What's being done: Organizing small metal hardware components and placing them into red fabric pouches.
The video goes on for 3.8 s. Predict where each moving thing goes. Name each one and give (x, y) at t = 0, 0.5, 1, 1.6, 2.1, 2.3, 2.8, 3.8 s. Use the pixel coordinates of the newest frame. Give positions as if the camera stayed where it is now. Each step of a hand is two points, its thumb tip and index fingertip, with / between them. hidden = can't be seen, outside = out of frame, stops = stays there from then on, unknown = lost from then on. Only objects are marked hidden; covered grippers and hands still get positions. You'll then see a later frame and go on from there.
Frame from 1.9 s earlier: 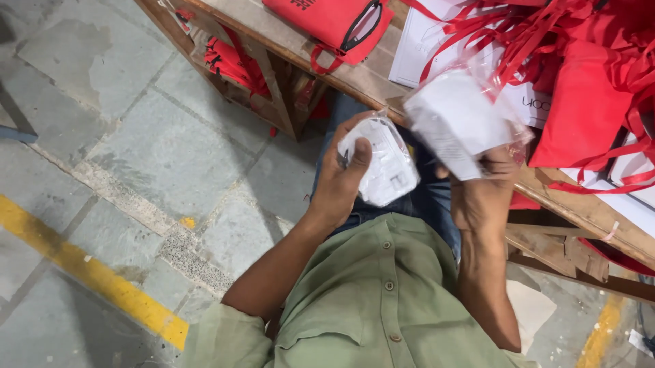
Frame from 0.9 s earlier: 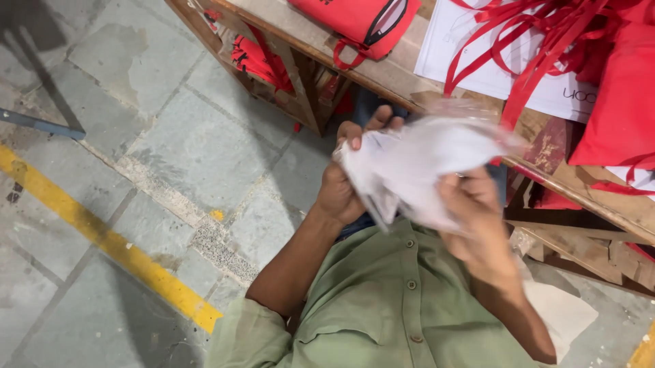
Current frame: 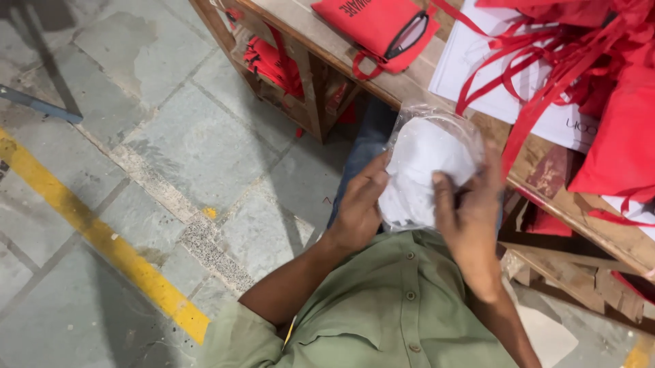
small white packet in clear plastic: (407, 208) (296, 24) outside stops
larger clear plastic bag with white sheets: (432, 164) outside outside stops
red zippered HARDWARE pouch: (377, 28) (377, 28) (385, 27) (391, 22) (400, 20) (397, 1) (369, 54) (392, 51)
left hand: (386, 175)/(401, 148) outside outside (393, 29)/(390, 22) outside outside (326, 23)/(382, 18) (340, 25)/(380, 15)
right hand: (441, 181)/(500, 148) (408, 188)/(473, 141) (395, 194)/(415, 150) (423, 79)/(419, 42) (373, 82)/(386, 45) (408, 44)/(400, 23) (423, 47)/(409, 34) (427, 112)/(424, 96)

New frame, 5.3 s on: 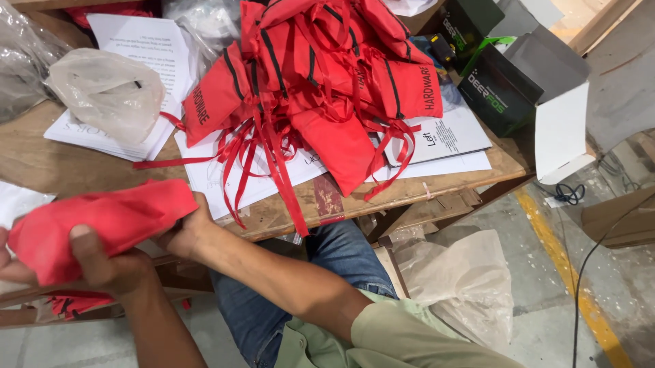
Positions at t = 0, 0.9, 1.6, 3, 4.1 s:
red zippered HARDWARE pouch: (102, 227) (94, 211) (95, 218) (147, 222) (147, 222)
handful of dark bolts and washers: hidden (187, 210) (197, 210) (216, 206) hidden
left hand: (78, 232)/(14, 224) (46, 213)/outside (33, 254)/(48, 221) (130, 212)/(145, 204) (278, 270)/(252, 238)
right hand: (169, 186)/(152, 186) (181, 192)/(169, 192) (194, 189)/(167, 188) (219, 183)/(195, 181) (223, 258)/(209, 245)

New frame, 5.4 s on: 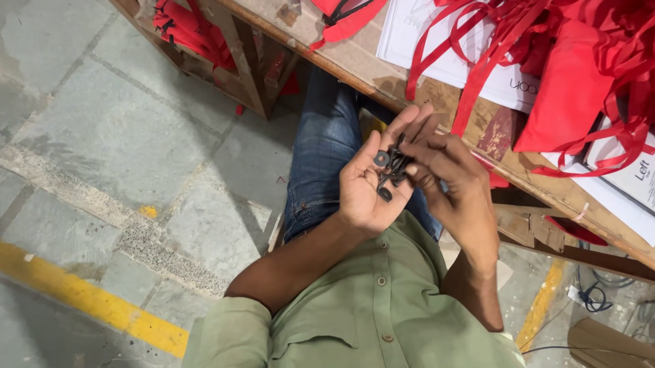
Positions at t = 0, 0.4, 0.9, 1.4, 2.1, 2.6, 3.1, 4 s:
right hand: (408, 172)/(406, 148) (394, 192)/(396, 162) (405, 194)/(406, 170) (408, 198)/(407, 183) (421, 176)/(431, 149) (436, 152)/(441, 145) (442, 148)/(445, 143) (405, 210)/(398, 191)

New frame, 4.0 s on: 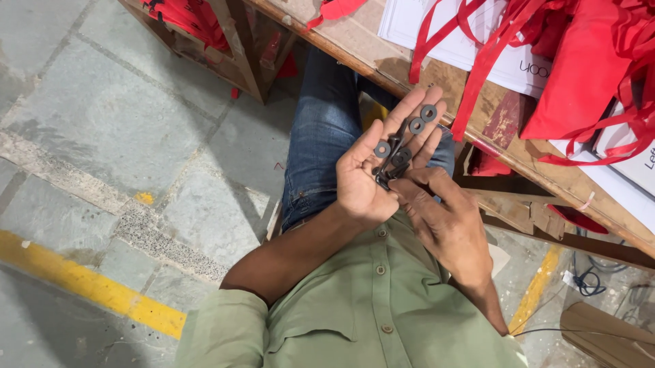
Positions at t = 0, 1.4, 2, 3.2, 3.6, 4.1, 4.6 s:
right hand: (402, 202)/(396, 182) (428, 166)/(430, 152) (414, 170)/(415, 149) (417, 187)/(410, 167) (418, 189)/(408, 167) (454, 162)/(462, 141) (481, 163)/(472, 134)

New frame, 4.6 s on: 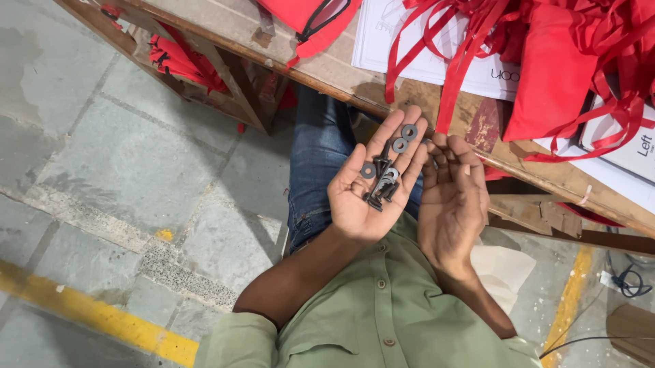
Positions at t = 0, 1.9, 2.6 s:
handful of dark bolts and washers: (384, 178) hidden (398, 211)
left hand: (361, 144)/(401, 112) (381, 155)/(387, 153) (417, 152)/(430, 135)
right hand: (469, 169)/(458, 140) (406, 165)/(398, 156) (404, 183)/(384, 175)

